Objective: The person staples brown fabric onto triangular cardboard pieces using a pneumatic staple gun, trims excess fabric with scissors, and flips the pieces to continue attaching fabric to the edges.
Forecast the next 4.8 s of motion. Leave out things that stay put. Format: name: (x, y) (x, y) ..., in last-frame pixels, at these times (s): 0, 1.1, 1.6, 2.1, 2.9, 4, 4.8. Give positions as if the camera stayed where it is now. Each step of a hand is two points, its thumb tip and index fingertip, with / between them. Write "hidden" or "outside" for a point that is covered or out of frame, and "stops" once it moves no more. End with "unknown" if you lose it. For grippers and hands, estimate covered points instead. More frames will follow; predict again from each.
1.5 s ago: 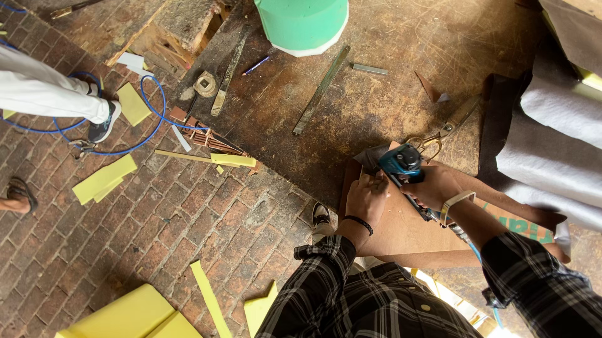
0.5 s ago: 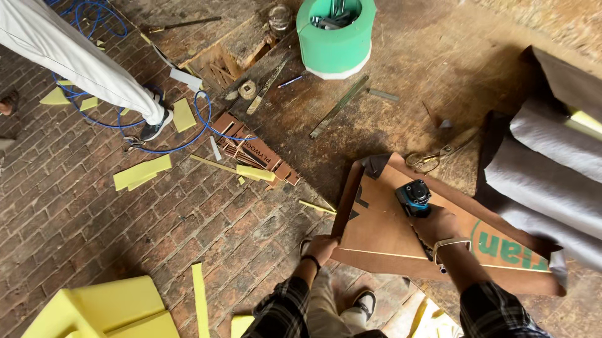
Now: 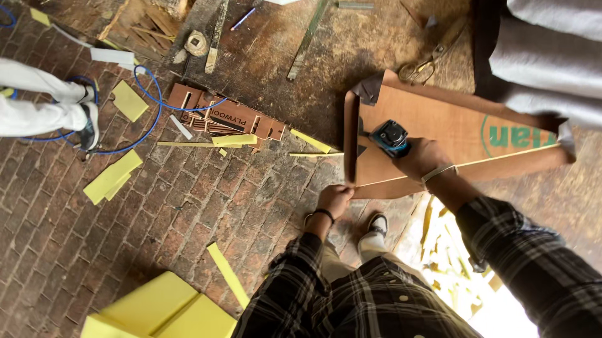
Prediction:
triangular board with brown fabric: (437, 139) (434, 142) (432, 134) (425, 133) (434, 130) (438, 128) (445, 123)
blue pneumatic staple gun: (395, 144) (393, 147) (393, 142) (399, 145) (394, 209) (387, 202) (547, 212)
left hand: (351, 193)/(353, 195) (363, 189)/(358, 197) (363, 188)/(358, 194) (365, 184)/(371, 173) (367, 169)/(369, 154) (381, 159)/(373, 143) (494, 163)/(509, 137)
right hand: (395, 161)/(400, 157) (390, 159)/(396, 153) (394, 156)/(403, 155) (398, 157)/(412, 153) (386, 221)/(397, 218) (374, 210)/(384, 213) (533, 225)/(564, 212)

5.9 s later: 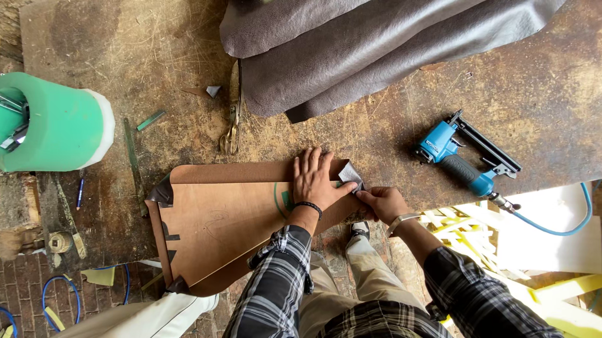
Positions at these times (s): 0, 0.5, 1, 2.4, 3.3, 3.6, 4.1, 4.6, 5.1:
triangular board with brown fabric: (240, 218) (234, 216) (228, 216) (225, 222) (204, 244) (198, 246) (175, 248) (182, 243) (190, 248)
blue pneumatic staple gun: (466, 157) (466, 157) (457, 146) (380, 194) (403, 141) stops
large brass-handled scissors: (233, 113) (233, 113) (233, 113) (233, 113) (233, 113) (252, 105) (346, 172) (360, 198) (334, 199)
left hand: (353, 185)/(328, 150) (347, 187)/(346, 163) (348, 173)/(338, 173) (348, 170)/(340, 171) (306, 204)/(301, 200) (299, 216)/(298, 208) (291, 208)/(286, 205) (294, 204)/(291, 201) (295, 208)/(295, 205)
right hand: (360, 192)/(360, 199) (351, 174)/(355, 184) (428, 159)/(446, 139) (374, 210)/(384, 209) (226, 150)/(228, 134) (229, 142)/(252, 118) (342, 196)/(353, 200) (376, 218)/(376, 190) (351, 207)/(352, 187)

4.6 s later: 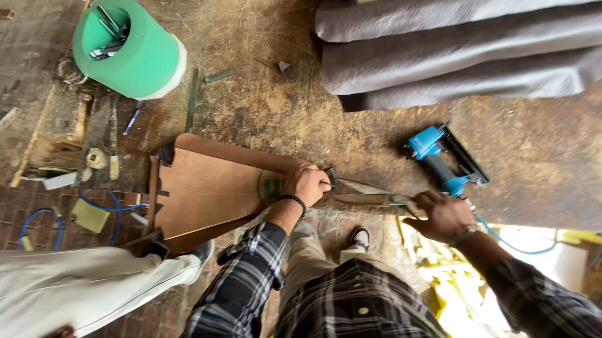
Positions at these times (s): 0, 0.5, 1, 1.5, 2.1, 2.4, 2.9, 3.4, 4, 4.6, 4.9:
triangular board with brown fabric: (221, 191) (225, 198) (223, 197) (219, 190) (217, 177) (210, 185) (207, 178) (213, 180) (207, 170) (206, 172) (206, 182)
blue pneumatic staple gun: (444, 160) (444, 160) (444, 160) (444, 160) (444, 160) (444, 160) (444, 160) (444, 160) (444, 160) (447, 144) (402, 166)
large brass-handled scissors: (393, 199) (366, 195) (346, 191) (378, 160) (370, 146) stops
grey triangular fabric scrap: hidden hidden (332, 179) (264, 109) stops
left hand: (330, 187)/(327, 184) (329, 191)/(330, 188) (330, 183)/(331, 179) (320, 176)/(319, 165) (328, 178)/(317, 175) (324, 167)/(324, 165) (329, 157)/(327, 155) (330, 170)/(324, 165) (324, 167)/(324, 167) (322, 176)/(328, 173) (323, 180)/(327, 181)
right hand: (404, 222)/(409, 197) (380, 206)/(385, 189) (362, 207)/(373, 199) (397, 184)/(402, 179) (332, 183)/(330, 183) (336, 182)/(335, 180) (343, 171)/(338, 174) (341, 171)/(339, 171) (330, 175)/(338, 165) (425, 161)/(454, 136) (394, 191)/(405, 195)

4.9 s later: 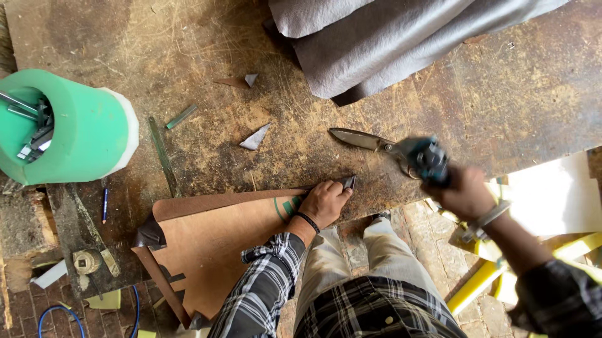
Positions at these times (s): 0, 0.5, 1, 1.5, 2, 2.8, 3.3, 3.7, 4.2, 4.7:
triangular board with brown fabric: (226, 242) (223, 243) (225, 240) (235, 236) (227, 238) (229, 229) (230, 230) (227, 230) (227, 236) (231, 234)
blue pneumatic staple gun: (428, 161) (383, 202) (375, 205) (472, 149) (474, 133) stops
large brass-handled scissors: (388, 147) (388, 147) (388, 147) (388, 147) (393, 163) (416, 193) (395, 187) (380, 183) (373, 193) (371, 198)
left hand: (345, 197)/(349, 195) (348, 200)/(344, 202) (345, 204)/(346, 204) (346, 203)/(354, 200) (344, 200)/(342, 198) (337, 197)/(337, 195) (330, 192)/(331, 193) (333, 193)/(334, 192) (337, 197)/(338, 197) (333, 184)/(332, 182)
right hand: (425, 187)/(436, 186) (378, 224)/(386, 224) (376, 226)/(385, 225) (461, 175)/(474, 155) (421, 170)/(418, 154) (433, 193)/(434, 173) (412, 188)/(406, 165) (400, 185)/(395, 163) (389, 196)/(387, 175) (385, 208)/(389, 191)

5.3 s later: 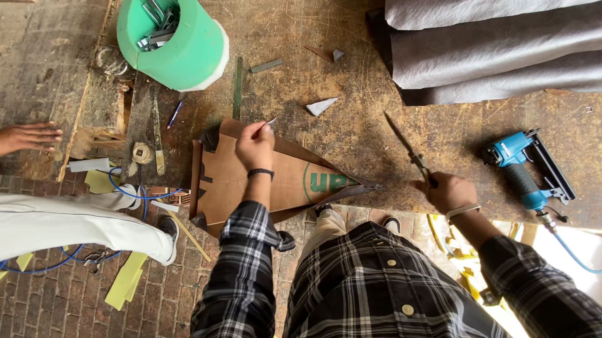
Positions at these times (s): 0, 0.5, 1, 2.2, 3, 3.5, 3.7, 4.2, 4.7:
triangular board with brown fabric: (263, 180) (263, 180) (263, 180) (264, 131) (310, 169) (306, 162) (305, 162) (302, 160) (303, 168)
large brass-handled scissors: (416, 160) (414, 149) (414, 143) (398, 131) stops
brown pointed fabric scrap: (269, 124) (185, 90) stops
left hand: (267, 127)/(263, 122) (304, 151)/(303, 142) (239, 145)/(228, 138) (272, 54)/(261, 61) (380, 169)/(356, 130) (380, 174)/(356, 130) (370, 173)/(359, 131) (377, 172)/(367, 135) (368, 165)/(366, 141)
right hand: (412, 183)/(430, 195) (407, 172)/(422, 173) (410, 168)/(424, 170) (302, 124)/(307, 124) (382, 188)/(374, 198) (372, 184)/(372, 195) (372, 176)/(375, 186) (378, 164)/(370, 170) (494, 191)/(531, 167)

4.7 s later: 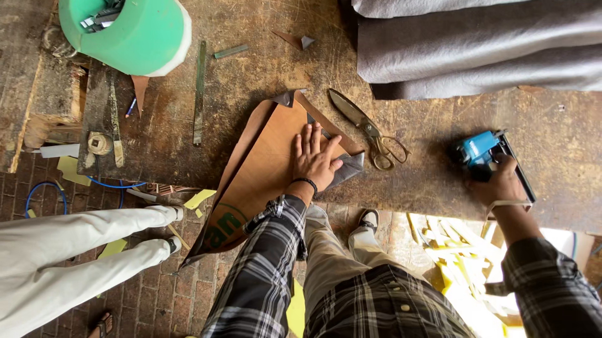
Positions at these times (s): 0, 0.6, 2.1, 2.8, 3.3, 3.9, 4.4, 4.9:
triangular board with brown fabric: (271, 164) (270, 163) (247, 166) (244, 157) (244, 146) (251, 141) stops
blue pneumatic staple gun: (489, 160) (368, 182) (460, 156) (460, 156) (460, 156) (398, 186) (363, 193) (388, 182)
left hand: (339, 158)/(336, 133) (337, 155)/(337, 131) (332, 156)/(304, 131) (327, 162)/(312, 139) (333, 167)/(321, 150) (331, 173)/(328, 141) (330, 171)/(331, 139) (327, 170)/(321, 134)
right hand: (467, 181)/(505, 155) (369, 206)/(379, 203) (337, 164)/(336, 167) (330, 152)/(332, 160) (402, 152)/(405, 142) (395, 203)/(402, 193) (363, 211)/(370, 203) (382, 199)/(393, 195)

